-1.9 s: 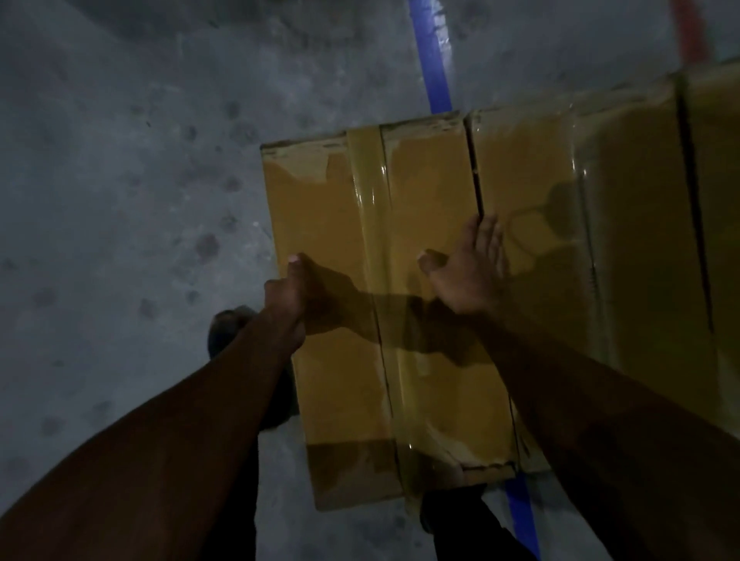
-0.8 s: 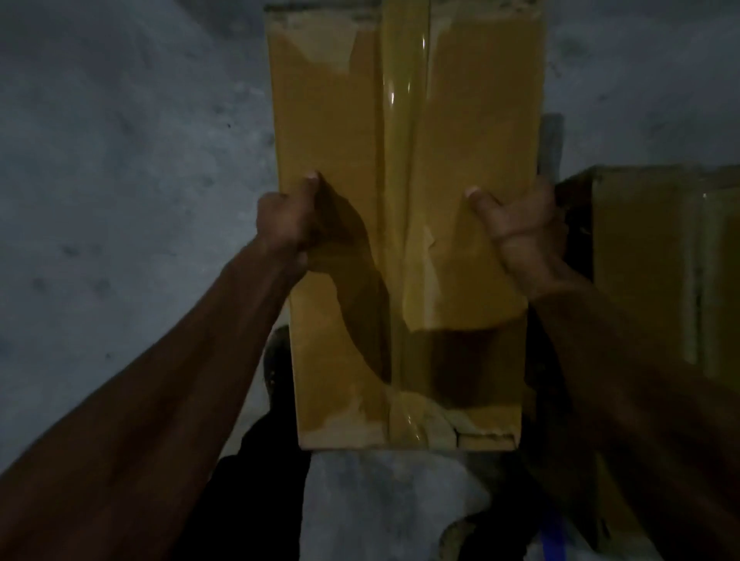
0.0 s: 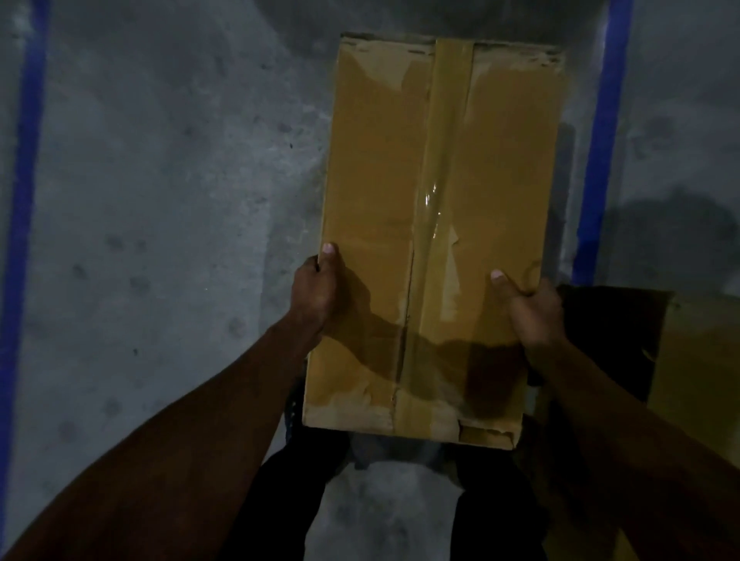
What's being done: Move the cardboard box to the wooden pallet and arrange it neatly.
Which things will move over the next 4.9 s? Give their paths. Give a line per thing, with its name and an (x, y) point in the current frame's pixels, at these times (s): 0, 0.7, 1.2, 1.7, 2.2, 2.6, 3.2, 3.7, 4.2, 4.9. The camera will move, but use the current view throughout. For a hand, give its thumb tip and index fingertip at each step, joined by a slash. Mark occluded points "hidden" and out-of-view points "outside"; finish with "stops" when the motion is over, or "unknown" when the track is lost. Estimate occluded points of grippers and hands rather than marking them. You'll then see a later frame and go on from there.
left hand: (328, 240)/(329, 253) (346, 218)/(307, 238) unknown
right hand: (497, 267)/(521, 270) (509, 249)/(549, 264) unknown

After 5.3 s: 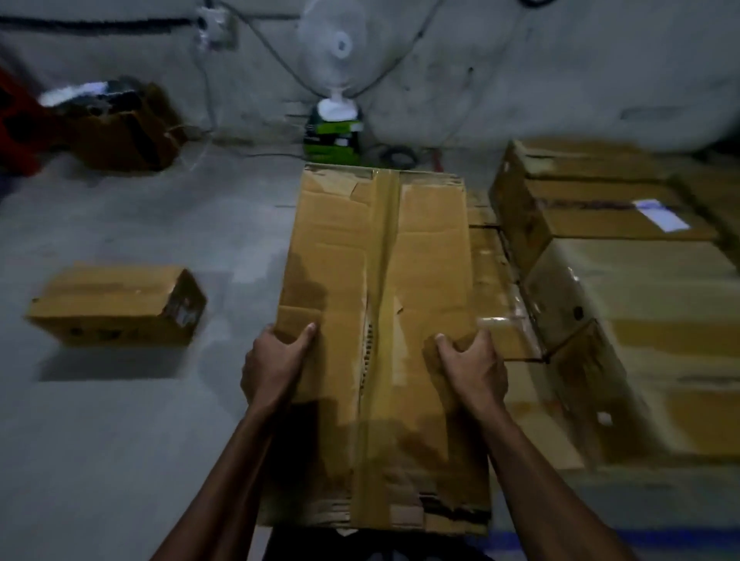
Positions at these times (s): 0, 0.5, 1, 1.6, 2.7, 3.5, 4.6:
cardboard box with wide yellowish tape: (377, 341) (448, 339) (467, 343) (456, 355) (493, 385) (491, 373) (502, 382)
left hand: (316, 318)/(291, 327) (409, 288)/(385, 283) (454, 290)/(435, 292) (460, 303)/(449, 301) (486, 335)/(472, 333) (438, 324)/(430, 331) (488, 340)/(504, 325)
right hand: (441, 332)/(468, 337) (510, 365)/(531, 384) (512, 390)/(521, 414) (471, 404)/(470, 432) (501, 433)/(503, 460) (433, 419)/(462, 448) (494, 394)/(525, 414)

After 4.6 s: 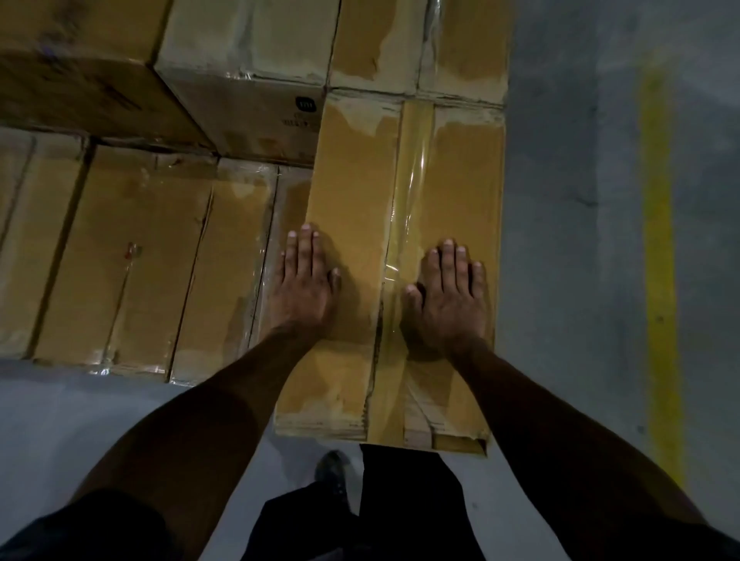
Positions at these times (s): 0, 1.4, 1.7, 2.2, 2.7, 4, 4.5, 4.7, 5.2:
cardboard box with wide yellowish tape: (399, 266) (406, 226) (407, 218) (407, 222) (402, 221) (345, 229) (305, 264) stops
left hand: (335, 266)/(311, 231) (317, 381)/(288, 358) (310, 382)/(290, 368) (321, 424)/(277, 377) (298, 433)/(282, 379) (583, 526)/(525, 465) (733, 372)/(667, 346) (723, 250)/(672, 235) outside
right hand: (415, 283)/(439, 249) (434, 402)/(500, 385) (432, 401)/(485, 390) (418, 435)/(475, 403) (437, 440)/(466, 395) outside/(725, 553) outside outside outside

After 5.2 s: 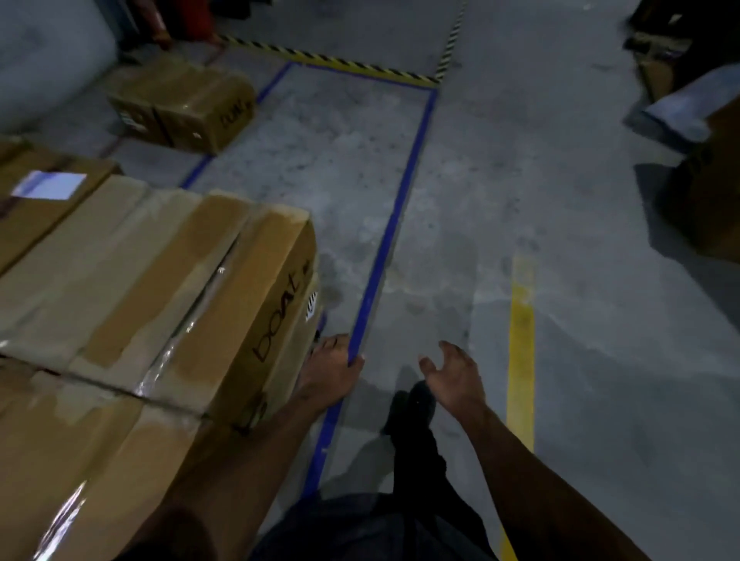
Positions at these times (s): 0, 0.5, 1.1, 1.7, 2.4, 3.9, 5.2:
left hand: (360, 354)/(343, 343) (371, 170)/(352, 165) (319, 78)/(304, 84) (277, 19)/(265, 29) (200, 1)/(191, 12) (208, 104)/(219, 111) (207, 89)/(216, 102)
right hand: (422, 356)/(444, 340) (409, 168)/(418, 163) (354, 74)/(361, 77) (299, 7)/(300, 11) outside (175, 87)/(164, 92) (183, 78)/(174, 82)

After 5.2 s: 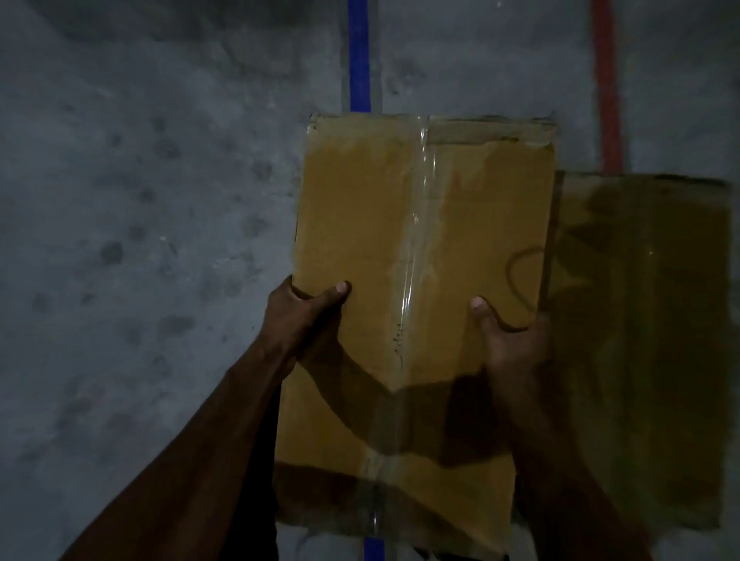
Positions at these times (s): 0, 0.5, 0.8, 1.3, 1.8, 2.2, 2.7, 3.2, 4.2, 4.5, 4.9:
cardboard box with clear tape: (410, 324) outside hidden hidden hidden hidden hidden hidden hidden hidden hidden

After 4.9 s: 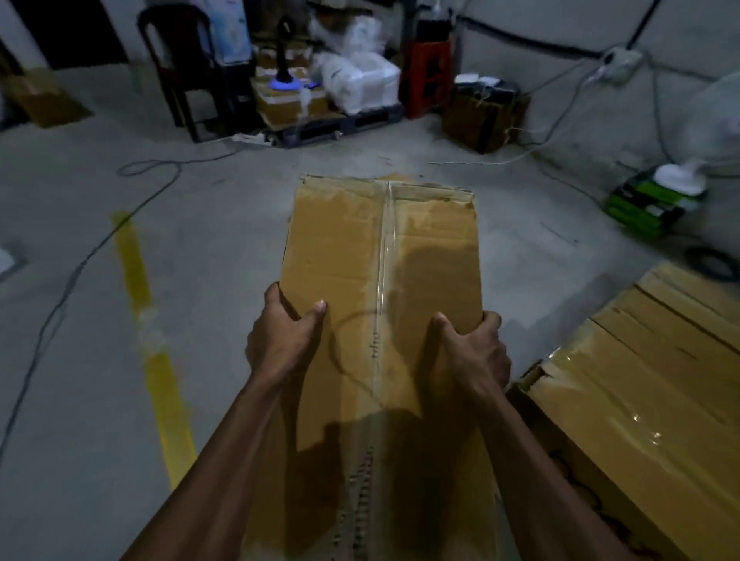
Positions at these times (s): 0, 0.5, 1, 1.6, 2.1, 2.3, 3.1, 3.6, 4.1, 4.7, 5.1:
cardboard box with clear tape: (378, 361) (418, 220) (489, 174) (590, 174) (681, 201) (703, 217) (725, 266) (718, 336) (718, 361) (715, 368) (710, 365)
left hand: (324, 296)/(286, 281) (396, 173)/(370, 168) (484, 135)/(470, 136) (610, 142)/(601, 144) (716, 176)/(708, 176) outside/(739, 200) outside outside outside outside (719, 348)/outside
right hand: (439, 311)/(482, 310) (467, 198)/(488, 216) (538, 159)/(558, 179) (639, 179)/(648, 203) (731, 213)/(731, 240) outside outside outside/(718, 392) (730, 390)/(728, 432) (725, 395)/(726, 435) (688, 369)/(694, 404)

